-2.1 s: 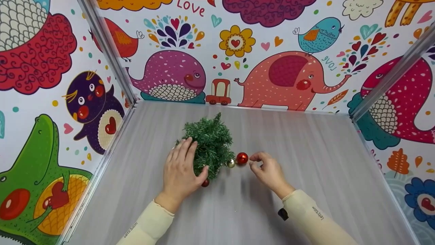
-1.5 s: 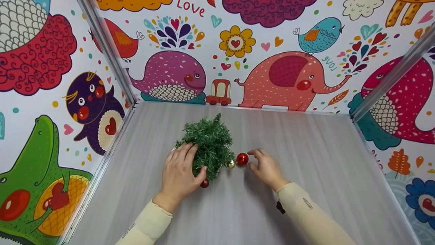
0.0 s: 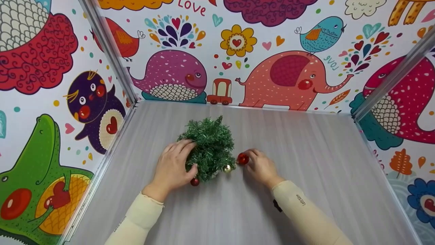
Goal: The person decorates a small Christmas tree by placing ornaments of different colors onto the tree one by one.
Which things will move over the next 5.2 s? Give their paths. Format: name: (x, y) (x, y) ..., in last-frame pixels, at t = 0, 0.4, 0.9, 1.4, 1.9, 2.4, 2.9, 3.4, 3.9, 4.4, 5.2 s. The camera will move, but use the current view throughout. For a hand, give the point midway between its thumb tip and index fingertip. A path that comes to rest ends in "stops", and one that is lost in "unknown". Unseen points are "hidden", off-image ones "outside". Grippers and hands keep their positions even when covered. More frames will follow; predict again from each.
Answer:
large shiny red ball ornament: (243, 159) (242, 159) (242, 159) (242, 159) (242, 159) (242, 159) (242, 157) (242, 158) (239, 161) (236, 162) (234, 161)
left hand: (195, 156) (193, 155) (192, 154) (190, 152) (190, 151) (189, 151) (189, 151) (190, 152) (193, 157) (214, 166) (222, 165)
right hand: (245, 162) (245, 162) (244, 163) (243, 163) (243, 163) (243, 162) (242, 161) (242, 162) (239, 165) (236, 165) (235, 165)

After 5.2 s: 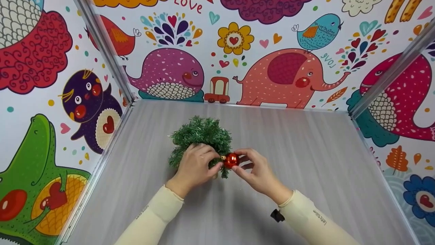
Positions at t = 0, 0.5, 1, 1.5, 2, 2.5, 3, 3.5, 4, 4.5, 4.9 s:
large shiny red ball ornament: (232, 160) (233, 160) (233, 160) (233, 162) (232, 164) (226, 170) (227, 171) (231, 163) (233, 160) stops
left hand: (219, 163) (223, 163) (221, 163) (220, 162) (222, 161) (226, 159) (225, 159) (224, 156) (225, 154) stops
right hand: (233, 164) (234, 164) (234, 164) (235, 165) (234, 166) (230, 164) (229, 164) (233, 156) (233, 151) (234, 149) (232, 147)

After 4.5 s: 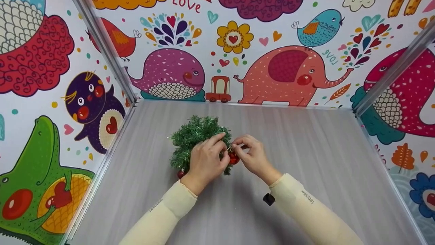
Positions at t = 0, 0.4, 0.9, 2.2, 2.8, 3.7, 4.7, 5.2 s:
left hand: (226, 153) (225, 151) (226, 148) (224, 141) stops

